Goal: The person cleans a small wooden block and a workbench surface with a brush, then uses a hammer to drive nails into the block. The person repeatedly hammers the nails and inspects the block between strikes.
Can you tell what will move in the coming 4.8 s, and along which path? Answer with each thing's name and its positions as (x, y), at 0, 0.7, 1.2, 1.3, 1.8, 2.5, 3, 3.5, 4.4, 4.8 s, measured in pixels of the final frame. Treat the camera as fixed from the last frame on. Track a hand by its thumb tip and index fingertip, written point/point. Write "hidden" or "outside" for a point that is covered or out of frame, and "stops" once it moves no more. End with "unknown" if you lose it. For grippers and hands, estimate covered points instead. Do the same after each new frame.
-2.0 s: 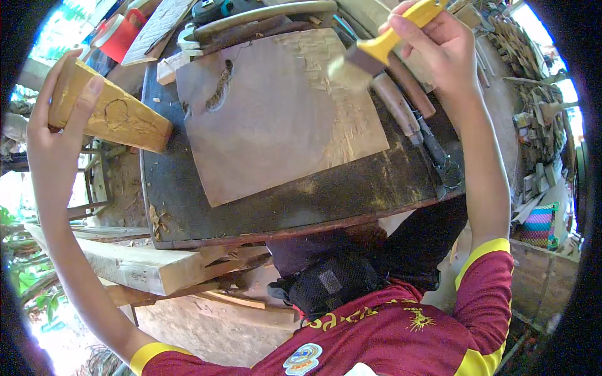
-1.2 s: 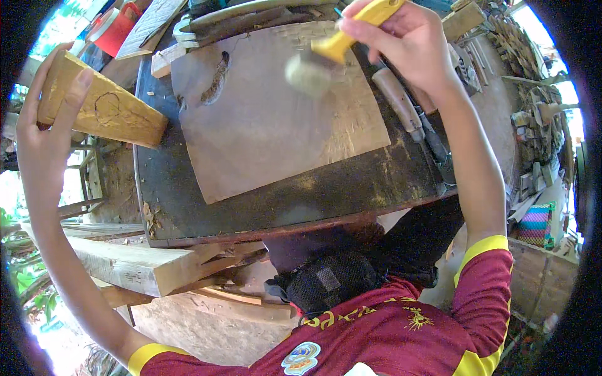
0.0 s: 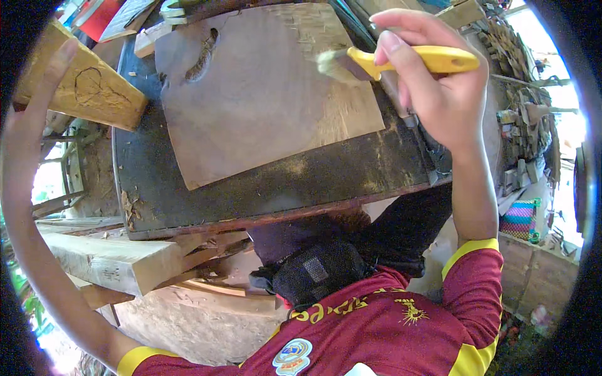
tapered light wooden block: hidden hidden (82, 91) (84, 89) (88, 82) (228, 99) (226, 80) (197, 72) (184, 97) (198, 95)
yellow-handled paintbrush: (374, 63) (404, 38) (374, 96) (373, 103) (380, 125) (375, 129) (374, 124) (391, 124) stops
right hand: (390, 32)/(380, 17) (395, 64)/(385, 48) (382, 131)/(381, 113) (374, 148)/(375, 124) (371, 180)/(383, 149) (371, 176)/(384, 151) (384, 170)/(388, 137) (439, 122)/(442, 106) (435, 135)/(443, 127) (409, 142)/(419, 127)

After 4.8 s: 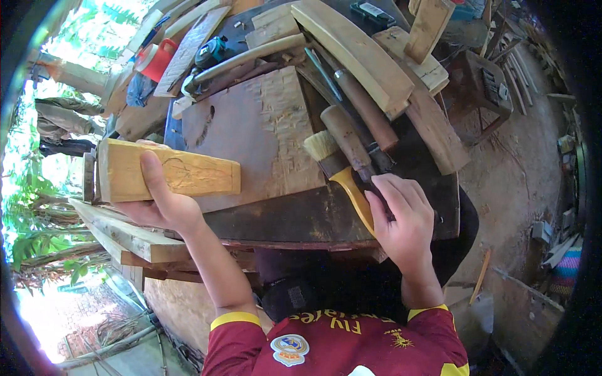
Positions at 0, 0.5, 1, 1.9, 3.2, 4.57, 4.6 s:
tapered light wooden block: (171, 173) (173, 171) (176, 169) (171, 171) (164, 169) (241, 186) (242, 186)
claw hammer with wooden handle: (245, 58) (245, 58) (245, 58) (245, 58) (284, 67) (391, 206) (401, 211)
left hand: (142, 153)/(114, 159) (140, 151)/(115, 158) (148, 145)/(120, 156) (151, 147)/(123, 157) (158, 147)/(120, 152) (228, 158)/(221, 174) (229, 158)/(222, 176)
right hand: (374, 194)/(380, 179) (447, 171)/(455, 165) (423, 146)/(429, 134) (402, 107)/(407, 92) (352, 113)/(363, 100) (366, 261)/(374, 237) (368, 263)/(378, 238)

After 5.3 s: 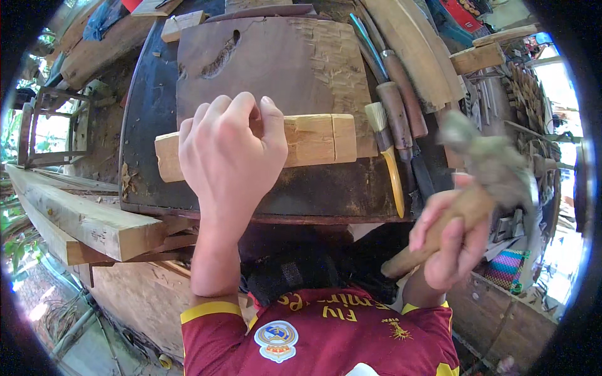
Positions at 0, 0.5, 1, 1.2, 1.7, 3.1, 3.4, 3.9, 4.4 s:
claw hammer with wooden handle: (461, 209) (475, 233) (427, 204) (428, 206) (387, 203) (387, 192) (461, 206) (442, 208) (388, 187)
right hand: (444, 214)/(450, 173) (469, 249)/(472, 186) (413, 225)/(414, 188) (403, 226)/(412, 183) (371, 210)/(371, 195) (375, 200)/(371, 180) (456, 212)/(449, 169) (417, 208)/(412, 187) (376, 194)/(385, 179)

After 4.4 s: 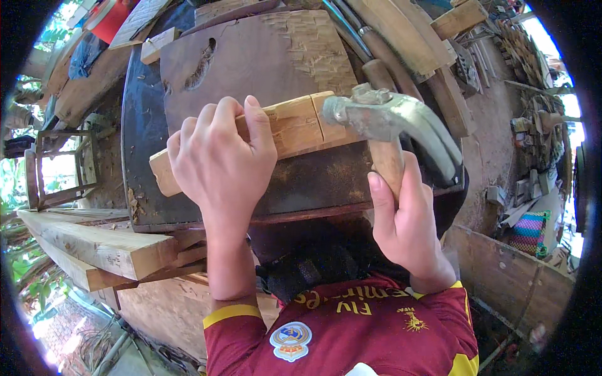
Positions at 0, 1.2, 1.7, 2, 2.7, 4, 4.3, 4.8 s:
tapered light wooden block: (254, 137) (263, 145) (262, 146) (258, 145) (270, 156) (274, 160) (274, 157) (270, 148)
claw hammer with wooden handle: (388, 167) (385, 129) stops
left hand: (249, 100)/(237, 118) (291, 160)/(261, 113) (285, 163)/(260, 115) (282, 172)/(264, 113) (284, 169)/(291, 123) (278, 173)/(289, 134) (277, 172)/(287, 133) (289, 159)/(286, 120)
right hand: (377, 177)/(384, 159) (341, 162)/(347, 93) (335, 160)/(332, 99) (330, 168)/(334, 100) (336, 162)/(343, 109) (343, 158)/(345, 117) (345, 157)/(344, 116) (335, 155)/(348, 104)

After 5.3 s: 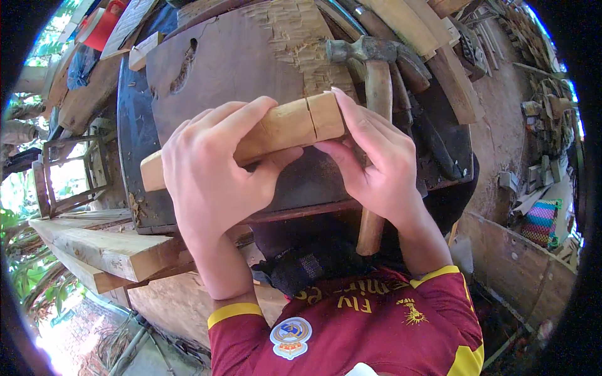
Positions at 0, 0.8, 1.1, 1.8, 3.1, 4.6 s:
tapered light wooden block: (252, 136) (242, 101) (239, 100) (237, 99) (135, 329) (117, 331)
claw hammer with wooden handle: (379, 118) (379, 118) (379, 118) (379, 118) (370, 158) hidden
left hand: (280, 148)/(266, 105) (274, 97)/(254, 72) (278, 97)/(258, 73) (270, 87)/(239, 57) (173, 361)/outside (137, 366)/(111, 368)
right hand: (329, 141)/(335, 90) (333, 137)/(338, 94) (334, 135)/(336, 93) (334, 134)/(333, 91) (354, 118)/(365, 90) unknown

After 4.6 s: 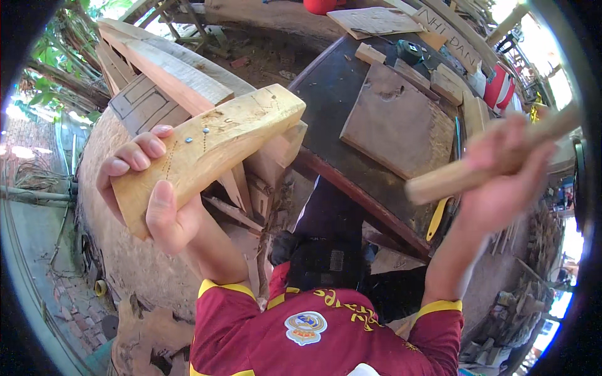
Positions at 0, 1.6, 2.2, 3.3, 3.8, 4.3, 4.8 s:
tapered light wooden block: (212, 146) (213, 140) (176, 136) (386, 160) (383, 158) stops
claw hammer with wooden handle: (503, 152) (511, 128) (544, 199) (510, 262) (497, 221) (485, 249) (514, 263)
left hand: (157, 198)/(111, 162) (162, 187)/(122, 151) (102, 192)/(83, 152) (370, 180)/(335, 142) (369, 180)/(333, 140) (368, 178)/(332, 136) (364, 173)/(332, 131)
right hand: (544, 148)/(522, 103) (518, 111)/(504, 101) (567, 193)/(563, 181) (506, 258)/(503, 250) (468, 233)/(476, 230) (454, 230)/(460, 239) (490, 255)/(495, 255)

